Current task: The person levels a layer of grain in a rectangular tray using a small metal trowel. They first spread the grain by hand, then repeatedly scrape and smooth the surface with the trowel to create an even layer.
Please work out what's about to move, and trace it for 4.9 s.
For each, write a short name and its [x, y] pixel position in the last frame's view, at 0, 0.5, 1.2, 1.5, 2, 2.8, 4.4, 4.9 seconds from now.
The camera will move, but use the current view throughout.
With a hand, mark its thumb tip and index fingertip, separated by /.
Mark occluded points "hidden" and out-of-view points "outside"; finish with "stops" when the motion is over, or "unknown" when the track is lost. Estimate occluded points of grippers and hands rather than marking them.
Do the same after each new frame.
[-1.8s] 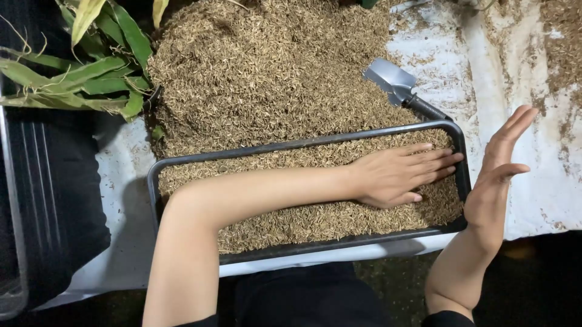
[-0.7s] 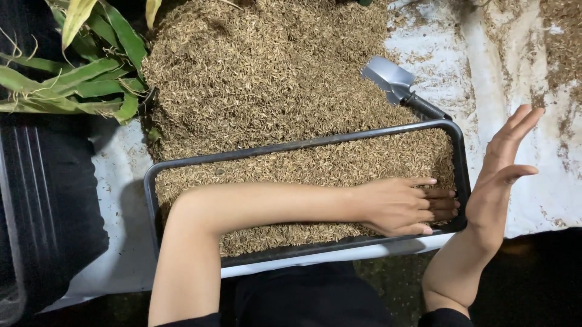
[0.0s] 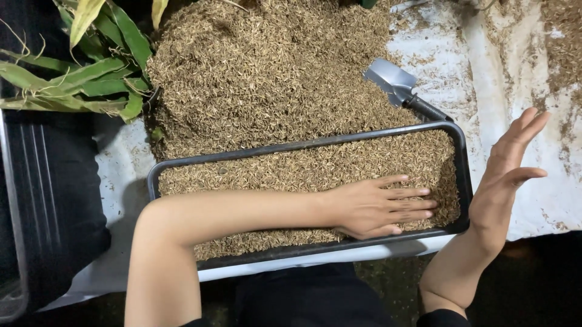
left hand: [399, 235]/[430, 216] [382, 235]/[414, 212] [369, 235]/[399, 209] [366, 196]/[394, 168] [369, 192]/[396, 163] [424, 185]/[447, 149] [366, 240]/[397, 217] [320, 241]/[350, 217]
right hand: [537, 175]/[547, 111] [536, 176]/[548, 113] [534, 175]/[540, 109] [530, 177]/[543, 113] [532, 178]/[546, 116] [530, 179]/[544, 112] stops

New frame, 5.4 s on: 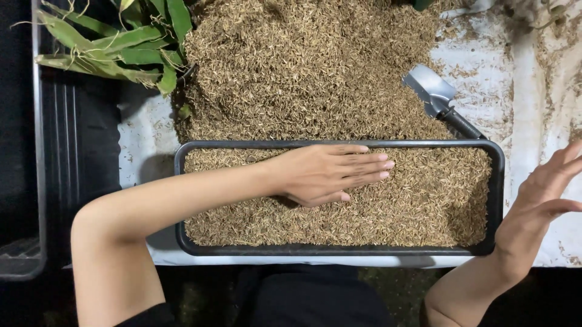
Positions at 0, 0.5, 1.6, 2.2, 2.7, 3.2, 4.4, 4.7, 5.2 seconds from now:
left hand: [353, 204]/[387, 180] [352, 207]/[386, 183] [295, 103]/[363, 117] [241, 73]/[315, 71] [224, 57]/[267, 42] [221, 66]/[283, 61] [232, 76]/[297, 80] [224, 78]/[299, 82] [235, 84]/[304, 89]
right hand: [574, 212]/outside [571, 210]/outside [318, 204]/[298, 157] [291, 226]/[271, 179] [246, 218]/[219, 173] [231, 223]/[232, 181] [257, 275]/[214, 243] [295, 253]/[260, 231] [306, 217]/[276, 193]

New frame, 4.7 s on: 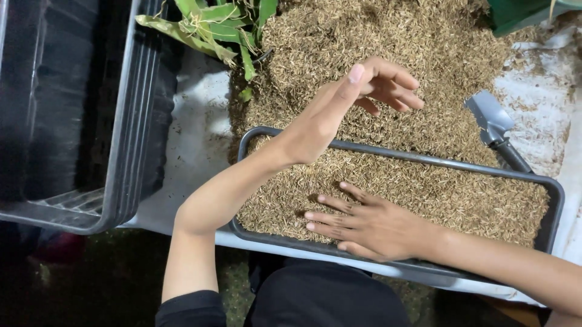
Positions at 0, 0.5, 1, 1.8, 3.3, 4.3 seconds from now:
small metal trowel with black handle: [497, 133] [497, 133] [497, 133] [497, 133] [344, 181] [336, 177]
left hand: [358, 75]/[409, 91] [363, 82]/[408, 97] [366, 85]/[406, 97] [357, 81]/[401, 92] [307, 207]/[315, 182] [308, 194]/[303, 166]
right hand: [339, 253]/[307, 226] [355, 220]/[327, 192] [399, 224]/[366, 200] [531, 156]/[526, 152] [378, 203]/[371, 180] [362, 196]/[356, 175]

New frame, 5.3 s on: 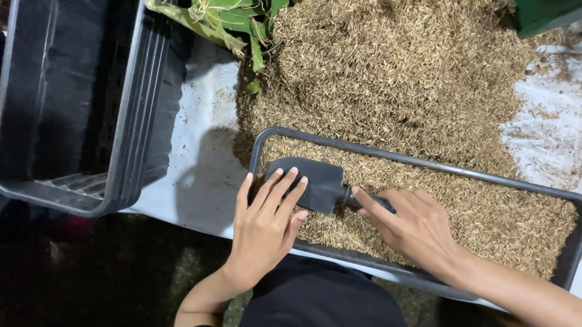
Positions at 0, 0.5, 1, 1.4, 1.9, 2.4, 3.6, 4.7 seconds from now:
small metal trowel with black handle: [335, 191] [342, 202] [330, 208] [330, 216] [333, 216] [383, 236] [388, 209] [430, 201]
left hand: [303, 208]/[305, 182] [300, 227]/[305, 202] [294, 225]/[298, 205] [289, 240]/[295, 220] [290, 240]/[298, 223] [348, 259]/[349, 237] [360, 238]/[364, 215] [400, 232]/[402, 197]
right hand: [367, 211]/[358, 190] [374, 227]/[366, 204] [366, 223]/[351, 208] [373, 227]/[353, 215] [374, 232]/[357, 216] [425, 254]/[418, 232] [434, 228]/[434, 207] [475, 222]/[473, 199]

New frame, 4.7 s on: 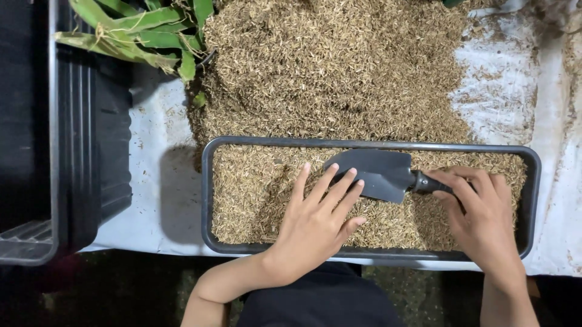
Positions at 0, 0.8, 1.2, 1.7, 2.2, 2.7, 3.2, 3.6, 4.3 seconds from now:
small metal trowel with black handle: [404, 179] [399, 197] [408, 211] [399, 222] [406, 228] [534, 175] [522, 168] [469, 184] [357, 195]
black rectangular tray of grain: [370, 198] [370, 198] [370, 198] [370, 198] [370, 198] [366, 204] [337, 202] [333, 200] [333, 200]
left hand: [363, 218]/[360, 183] [355, 231]/[356, 206] [359, 250]/[361, 223] [350, 258]/[354, 233] [357, 265]/[361, 242] [209, 185]/[196, 157] [150, 189]/[154, 162] [274, 226]/[279, 190] [307, 203]/[310, 184]
right hand: [439, 193]/[432, 171] [437, 211]/[427, 188] [447, 223]/[435, 198] [437, 232]/[424, 208] [444, 240]/[430, 216] [546, 205]/[551, 183] [519, 202]/[530, 183] [472, 214]/[456, 198] [460, 218]/[461, 178]

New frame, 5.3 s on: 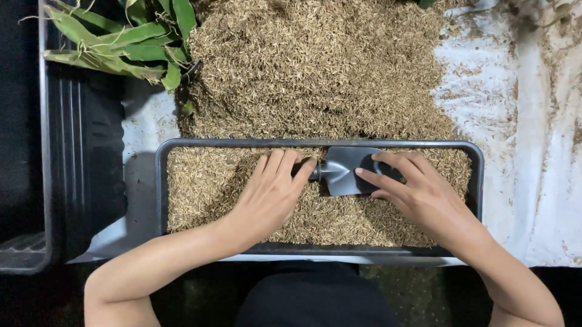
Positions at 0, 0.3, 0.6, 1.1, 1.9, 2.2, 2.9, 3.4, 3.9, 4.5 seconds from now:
small metal trowel with black handle: [338, 171] [336, 170] [336, 190] [331, 198] [334, 225] [384, 181] [389, 170] [393, 184] [393, 204] [390, 221]
left hand: [271, 186]/[308, 159] [269, 185]/[307, 159] [266, 192]/[308, 174] [266, 203]/[306, 185] [273, 225]/[307, 211] [302, 185]/[348, 177] [322, 174]/[360, 165] [330, 183]/[366, 178] [349, 198]/[363, 197] [340, 216]/[361, 218]
right hand: [379, 195]/[360, 169] [390, 189]/[361, 169] [388, 215]/[366, 190] [379, 222]/[361, 200] [388, 245]/[369, 227] [430, 195]/[415, 183] [423, 181]/[419, 167] [432, 198]/[428, 185] [433, 221]/[428, 207] [428, 237]/[420, 225]

